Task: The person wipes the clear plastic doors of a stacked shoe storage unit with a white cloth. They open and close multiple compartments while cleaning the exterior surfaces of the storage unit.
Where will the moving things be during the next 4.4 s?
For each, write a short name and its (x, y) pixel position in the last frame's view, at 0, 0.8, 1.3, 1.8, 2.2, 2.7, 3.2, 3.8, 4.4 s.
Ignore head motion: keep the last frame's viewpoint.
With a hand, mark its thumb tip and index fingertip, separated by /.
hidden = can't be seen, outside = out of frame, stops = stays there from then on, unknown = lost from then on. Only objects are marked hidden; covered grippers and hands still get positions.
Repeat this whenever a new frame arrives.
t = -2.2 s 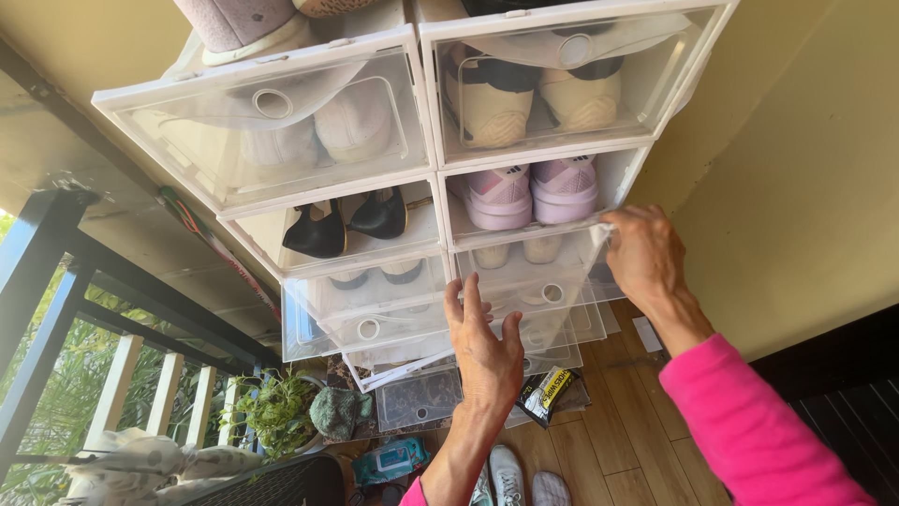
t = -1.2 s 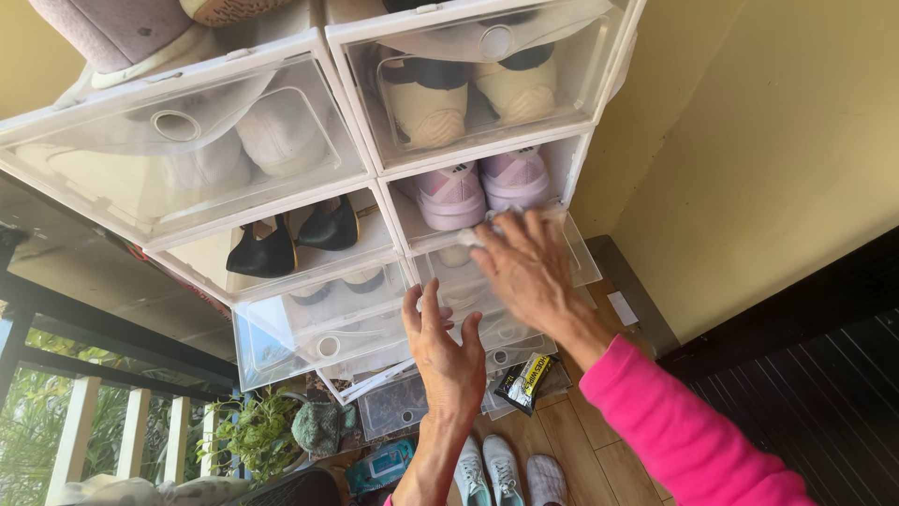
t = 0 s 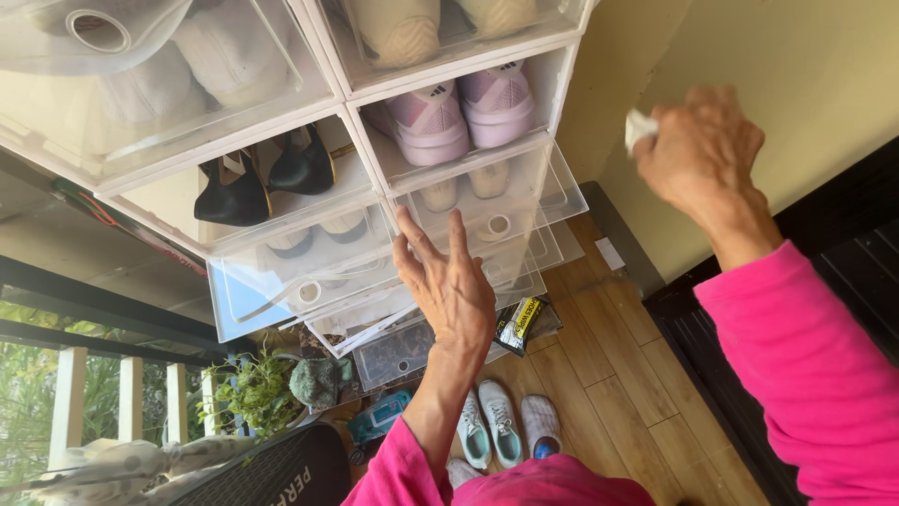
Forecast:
white cloth: (639, 131) (547, 160) (468, 187) (503, 178) (447, 211) (458, 212) (473, 208) (580, 143) (595, 117)
clear plastic shoe box door: (485, 205) (475, 205) (484, 202) (476, 201) (491, 194) (487, 192) (493, 189) (489, 181) (481, 142)
left hand: (471, 268)/(453, 213) (454, 255)/(428, 189) (469, 245)/(386, 178) (467, 236)/(375, 177) (460, 249)/(370, 182) (458, 237)/(359, 179) (465, 236)/(350, 168) (457, 221)/(332, 151) (442, 150)/(332, 51)
right hand: (638, 145)/(650, 125) (558, 165)/(547, 156) (495, 202)/(467, 191) (521, 173)/(497, 161) (446, 220)/(422, 210) (464, 218)/(444, 208) (479, 219)/(463, 210) (594, 135)/(586, 124) (580, 116)/(597, 79)

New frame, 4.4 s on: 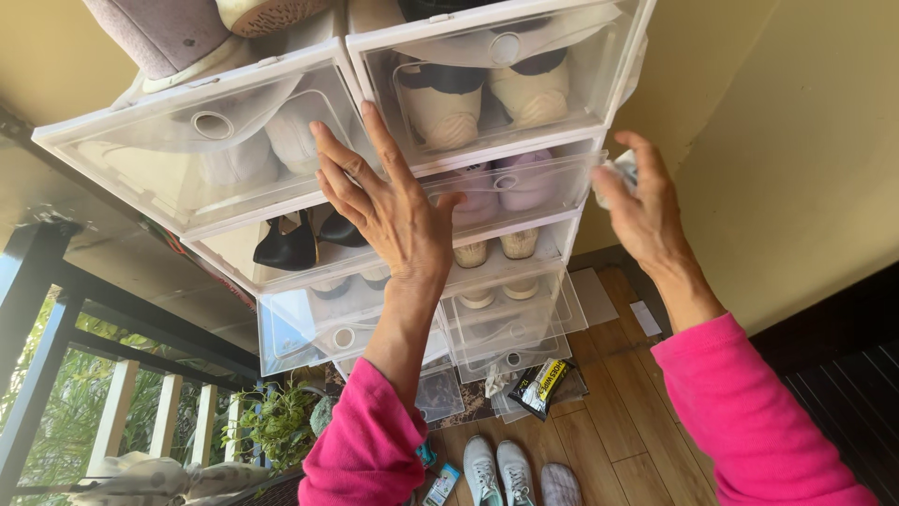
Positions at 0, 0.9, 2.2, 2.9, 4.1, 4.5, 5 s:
white cloth: (615, 176) (604, 167) (613, 175) (556, 286) (465, 300) (483, 298) (569, 270)
left hand: (463, 197)/(366, 108) (426, 215)/(364, 160) (426, 213)/(387, 205) (484, 333)/(469, 316) (477, 354)/(477, 329) (473, 351)/(473, 331) (470, 353)/(470, 333)
right hand: (600, 174)/(618, 140) (569, 163)/(594, 161) (583, 169)/(604, 146) (562, 282)/(558, 269) (466, 312)/(464, 304) (491, 303)/(487, 287) (569, 279)/(559, 264)

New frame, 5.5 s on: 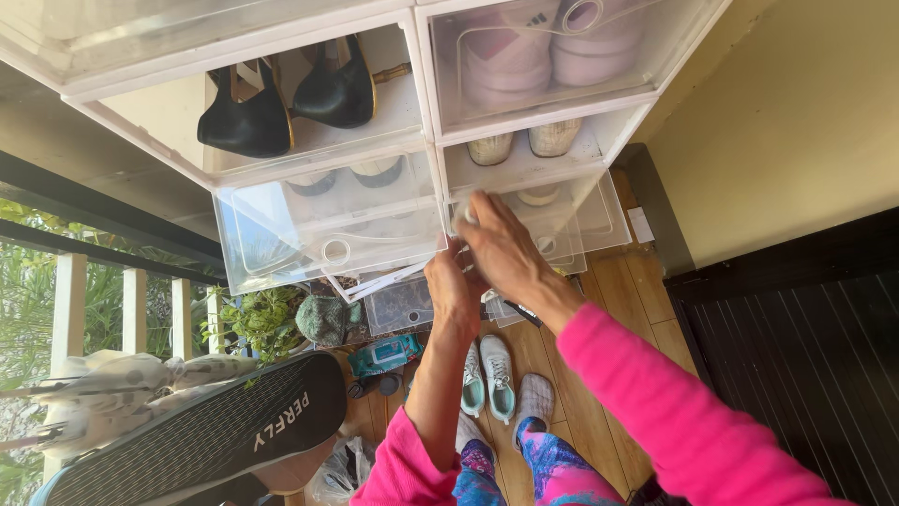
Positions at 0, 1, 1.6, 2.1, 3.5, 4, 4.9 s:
white cloth: (465, 214) (605, 196) (528, 192) (592, 242) (627, 128) (613, 139) (258, 177)
clear plastic shoe box door: (531, 219) (530, 224) (525, 225) (528, 227) (528, 152) (511, 151) (438, 199)
clear plastic shoe box door: (330, 222) (330, 222) (330, 222) (330, 222) (330, 222) (330, 222) (239, 263)
left hand: (441, 238)/(470, 236) (461, 241)/(469, 239) (452, 247)/(459, 238) (455, 246)/(460, 237) (446, 157)/(411, 161) (437, 164)/(407, 170) (211, 302)/(224, 253)
right hand: (465, 233)/(460, 227) (622, 208)/(609, 199) (535, 191)/(535, 178) (595, 250)/(593, 245) (591, 131)/(608, 109) (579, 134)/(611, 119) (289, 211)/(257, 188)

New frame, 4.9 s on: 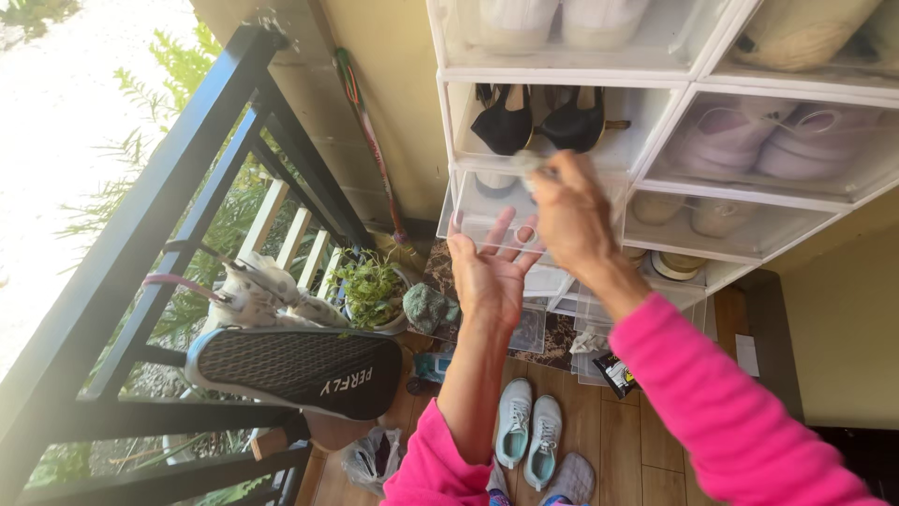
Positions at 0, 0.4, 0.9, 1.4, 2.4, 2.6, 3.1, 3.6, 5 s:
white cloth: (531, 166) (506, 170) (450, 202) (555, 166) (601, 174) (591, 197) (487, 169) (612, 189) (682, 176)
clear plastic shoe box door: (531, 214) (536, 212) (544, 218) (531, 211) (531, 214) (528, 213) (532, 214) (527, 219) (554, 152)
left hand: (448, 235)/(461, 207) (462, 235)/(466, 209) (453, 225)/(465, 198) (444, 228)/(460, 203) (443, 229)/(460, 205) (442, 230)/(457, 209) (444, 234)/(458, 209) (443, 233)/(459, 209) (476, 136)/(449, 131)
right hand: (537, 197)/(525, 173) (515, 190)/(496, 175) (466, 230)/(451, 215) (568, 187)/(538, 174) (611, 197)/(591, 186) (607, 219)/(589, 210) (499, 183)/(485, 174) (616, 214)/(609, 195) (631, 190)/(680, 164)

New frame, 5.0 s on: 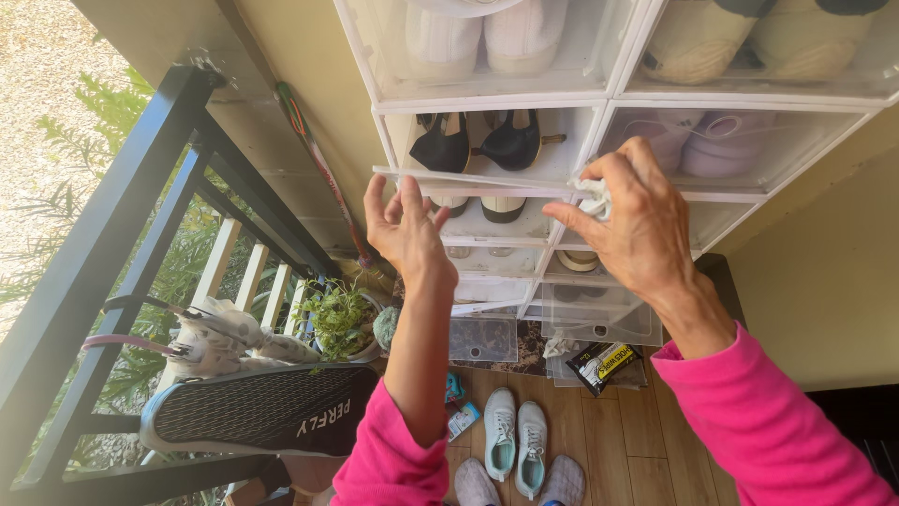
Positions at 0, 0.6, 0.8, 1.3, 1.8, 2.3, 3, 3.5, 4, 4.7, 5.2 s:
white cloth: (594, 195) (622, 156) (621, 157) (617, 161) (621, 164) (651, 101) (680, 23) (683, 18) (686, 35) (646, 254) (562, 330)
clear plastic shoe box door: (480, 183) (485, 158) (486, 157) (479, 162) (483, 162) (491, 144) stops
clear plastic shoe box door: (485, 39) (485, 39) (485, 39) (485, 39) (485, 39) (495, 85) (506, 20) (511, 16) (505, 28) stops
left hand: (405, 176)/(381, 172) (415, 134)/(388, 125) (416, 135)/(383, 132) (395, 145)/(388, 153) (421, 148)/(405, 149) (409, 84)/(348, 70) outside outside outside (484, 235)/(481, 233) (485, 306)/(485, 301)
right hand: (553, 212)/(591, 184) (573, 146)/(631, 147) (572, 147)/(632, 149) (565, 149)/(622, 150) (570, 150)/(626, 154) (590, 84)/(646, 77) outside/(672, 12) outside/(673, 12) (631, 10)/(673, 20) (633, 232)/(626, 241) (559, 338)/(546, 317)

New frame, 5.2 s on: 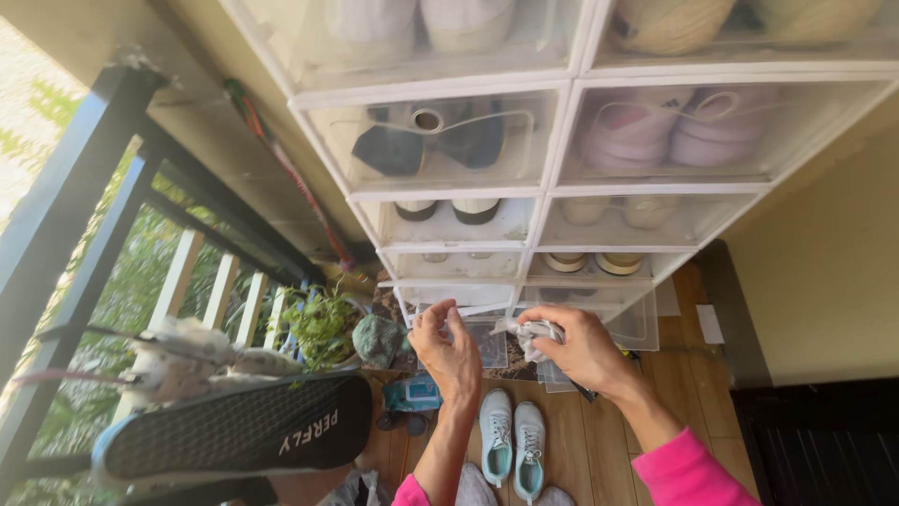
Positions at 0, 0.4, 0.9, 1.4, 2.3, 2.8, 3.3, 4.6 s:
white cloth: (538, 336) (452, 265) (384, 247) (464, 262) (572, 333) (498, 241) (513, 245) (632, 430)
clear plastic shoe box door: (457, 281) (455, 285) (446, 280) (454, 291) (471, 283) (470, 271) (479, 264) (406, 265)
left hand: (455, 311)/(455, 305) (407, 336)/(404, 327) (382, 332)/(382, 325) (385, 334)/(387, 328) (436, 300)/(439, 302) (423, 286)/(424, 282) (416, 274)/(419, 268) (596, 424)/(578, 387)
right hand: (535, 344)/(521, 322) (484, 266)/(464, 256) (390, 252)/(383, 244) (485, 264)/(469, 260) (581, 326)/(563, 316) (516, 249)/(505, 236) (507, 240)/(515, 233) (632, 414)/(636, 415)

